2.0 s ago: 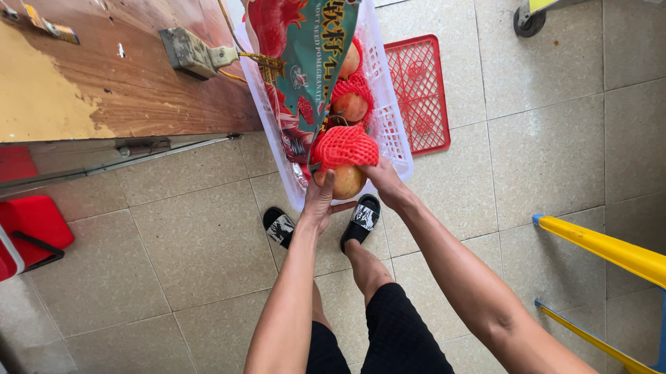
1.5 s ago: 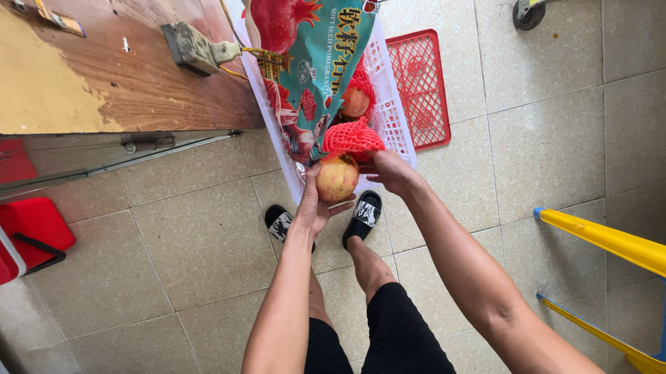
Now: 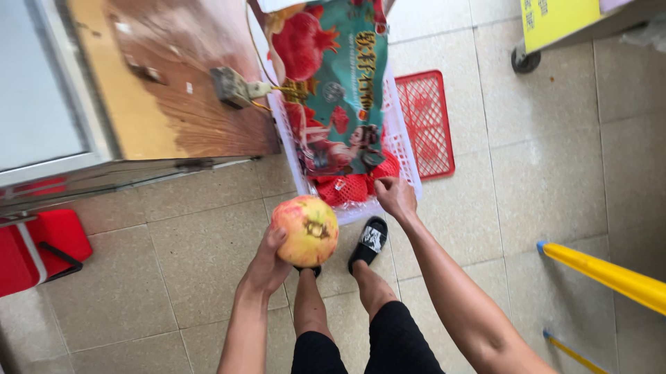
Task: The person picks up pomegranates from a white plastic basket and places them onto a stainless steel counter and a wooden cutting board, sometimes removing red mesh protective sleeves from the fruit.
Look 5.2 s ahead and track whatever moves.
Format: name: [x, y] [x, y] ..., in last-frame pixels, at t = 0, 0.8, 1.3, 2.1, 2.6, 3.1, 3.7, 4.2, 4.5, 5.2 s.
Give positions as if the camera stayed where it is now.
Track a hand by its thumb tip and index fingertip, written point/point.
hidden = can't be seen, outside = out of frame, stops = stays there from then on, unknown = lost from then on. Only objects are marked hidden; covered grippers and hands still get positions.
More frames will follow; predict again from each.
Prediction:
yellow-pink pomegranate: [305, 231] outside hidden hidden hidden hidden outside outside outside hidden
red pomegranate: hidden hidden hidden [347, 193] [353, 192] [319, 181] hidden outside outside hidden
teal printed pomegranate bag: [331, 88] [331, 88] [331, 88] [367, 78] [333, 31] stops
red mesh sleeve: [381, 168] [380, 173] [377, 168] [374, 170] [376, 169] [369, 179] stops
red mesh sleeve: [343, 189] [343, 189] [343, 189] [346, 163] [336, 166] stops
left hand: [281, 231]/[302, 208] outside [104, 198]/outside [343, 200]/[335, 186] [366, 205]/[348, 182] [310, 184]/[315, 166] outside [5, 17]/outside [109, 145]/[18, 94] [379, 126]/[362, 105]
right hand: [376, 182]/[379, 181] [361, 184]/[363, 183] [355, 200]/[353, 173] [382, 164]/[386, 159] [390, 161]/[393, 151] [367, 169]/[386, 143] [332, 165]/[340, 144] [342, 173]/[351, 155] [376, 169]/[381, 153] [422, 71]/[414, 71]

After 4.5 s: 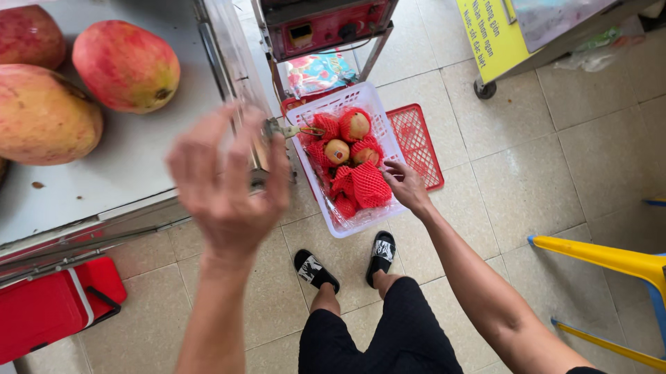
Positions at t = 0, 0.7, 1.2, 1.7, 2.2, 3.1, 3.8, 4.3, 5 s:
yellow blushed pomegranate: [356, 125] [356, 125] [362, 124] [364, 129] [350, 139] [351, 167] [366, 205] [343, 168] [209, 245]
teal printed pomegranate bag: [318, 74] [318, 74] [326, 82] [367, 82] [417, 131] [360, 130] [359, 140] [358, 139] [352, 157]
red mesh sleeve: [350, 115] [350, 115] [350, 115] [355, 123] [360, 132] [331, 168] [324, 179] stops
left hand: [281, 139]/[259, 115] [378, 145]/[362, 130] [373, 132]/[360, 117] [373, 133]/[348, 120] [351, 136]/[340, 141] [343, 175]/[334, 177] [374, 217]/[361, 194] [326, 171]/[343, 168] [216, 239]/[200, 216]
right hand: [384, 173]/[385, 162] [405, 100]/[398, 101] [354, 78]/[348, 85] [416, 92]/[404, 88] [445, 160]/[435, 153] [383, 188]/[371, 178] [375, 163]/[367, 138] [369, 177]/[352, 153] [296, 154]/[275, 133]

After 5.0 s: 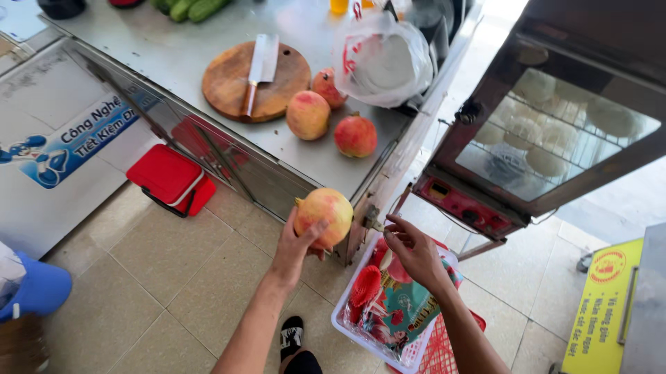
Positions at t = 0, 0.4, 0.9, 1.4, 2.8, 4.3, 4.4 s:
yellow blushed pomegranate: [323, 217] [198, 70] [205, 40] [214, 18] stops
yellow-green blemished pomegranate: hidden hidden hidden hidden [415, 299] [399, 287] [391, 287]
teal printed pomegranate bag: [404, 303] [404, 303] [404, 303] [404, 303] [395, 320] [378, 332] [378, 332]
left hand: [322, 221]/[319, 207] [216, 82]/[185, 67] [222, 44]/[192, 30] [354, 152]/[362, 135] [385, 326]/[392, 305] [401, 283]/[395, 280] [393, 281]/[391, 282]
right hand: [387, 235]/[388, 215] [288, 129]/[296, 108] [322, 108]/[329, 96] [440, 227]/[445, 221] [382, 351]/[373, 341] [409, 292]/[414, 277] [407, 286]/[408, 278]

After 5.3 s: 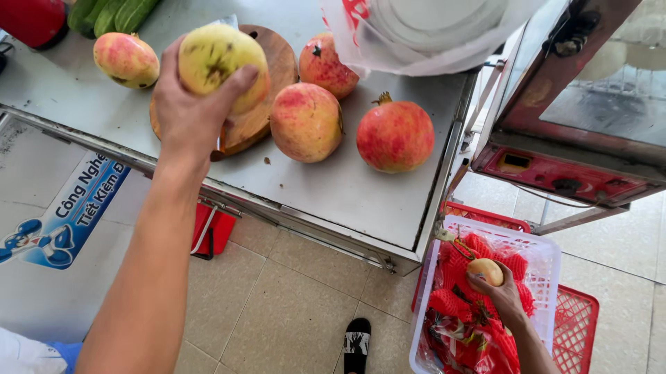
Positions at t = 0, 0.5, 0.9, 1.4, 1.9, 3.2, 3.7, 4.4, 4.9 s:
yellow-green blemished pomegranate: [223, 68] [330, 6] hidden hidden hidden hidden [307, 47] [307, 47] hidden
pomegranate with sticker: [484, 273] [504, 284] [500, 284] [533, 297] [512, 300] [516, 325] [245, 50] [268, 10] hidden
left hand: [254, 79]/[208, 43] [339, 34]/outside [439, 142]/[417, 102] [551, 320]/[509, 255] [512, 289]/[498, 280] [529, 345]/[488, 273] [272, 46]/[224, 32] outside [509, 273]/[509, 259]
right hand: [471, 278]/[496, 262] [496, 287]/[506, 280] [510, 282]/[505, 274] [560, 292]/[522, 288] [533, 319]/[541, 297] [493, 294]/[504, 283] [476, 270]/[481, 258] [503, 273]/[507, 264] [510, 295]/[513, 288]

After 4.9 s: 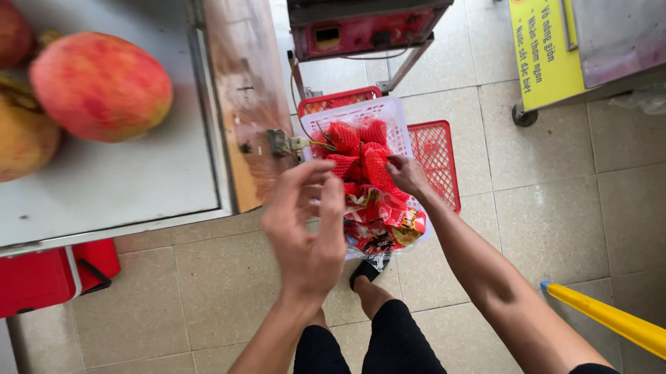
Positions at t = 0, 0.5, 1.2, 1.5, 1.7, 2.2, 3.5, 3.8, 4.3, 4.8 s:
pomegranate with woody stem: [342, 137] [342, 137] [358, 134] [375, 141] [374, 148] [395, 146] [372, 163] [372, 174] [369, 176] [364, 190]
red mesh sleeve: [342, 137] [342, 137] [354, 133] [372, 141] [369, 148] [351, 163] [361, 143] [361, 143] [361, 143] [355, 141]
left hand: [330, 183]/[328, 167] [364, 172]/[353, 162] [348, 171]/[345, 170] [353, 151]/[340, 150] [360, 146]/[353, 146] [347, 163]/[341, 167] [368, 153]/[354, 158] [365, 160]/[357, 163] [362, 168]/[347, 167] [352, 185]/[346, 174]
right hand: [388, 162]/[390, 154] [369, 172]/[367, 158] [363, 130]/[364, 128] [395, 128]/[384, 126] [394, 132]/[382, 125] [424, 123]/[415, 128] [380, 155]/[378, 149] [378, 158]/[378, 152] [385, 152]/[375, 160] [372, 141]/[384, 139]

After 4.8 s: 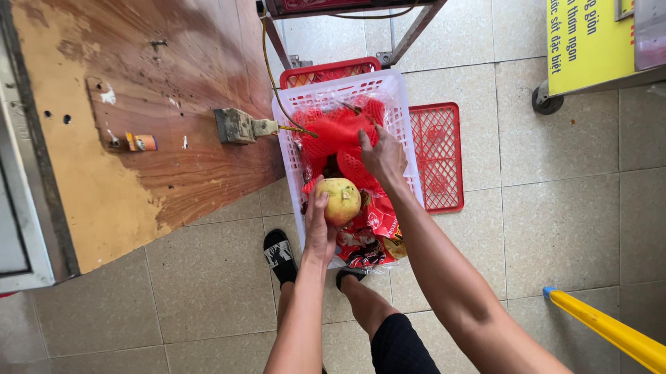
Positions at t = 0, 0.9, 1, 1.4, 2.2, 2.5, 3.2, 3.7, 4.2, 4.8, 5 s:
pomegranate in red mesh: [369, 110] [369, 110] [369, 110] [369, 110] [369, 110] [369, 110] [369, 110] [369, 110] [362, 114] [341, 137] [335, 155]
red mesh sleeve: [335, 133] hidden hidden hidden hidden hidden [330, 139] [322, 172] [325, 178] hidden hidden
right hand: [358, 134]/[375, 131] [297, 156]/[299, 135] [283, 155]/[287, 132] [293, 159]/[303, 137] [331, 163]/[334, 145] [381, 193]/[382, 178] [343, 124]/[357, 98] [359, 172]/[361, 171] [364, 120]/[354, 107] [353, 141]/[356, 137] [341, 177]/[340, 165]

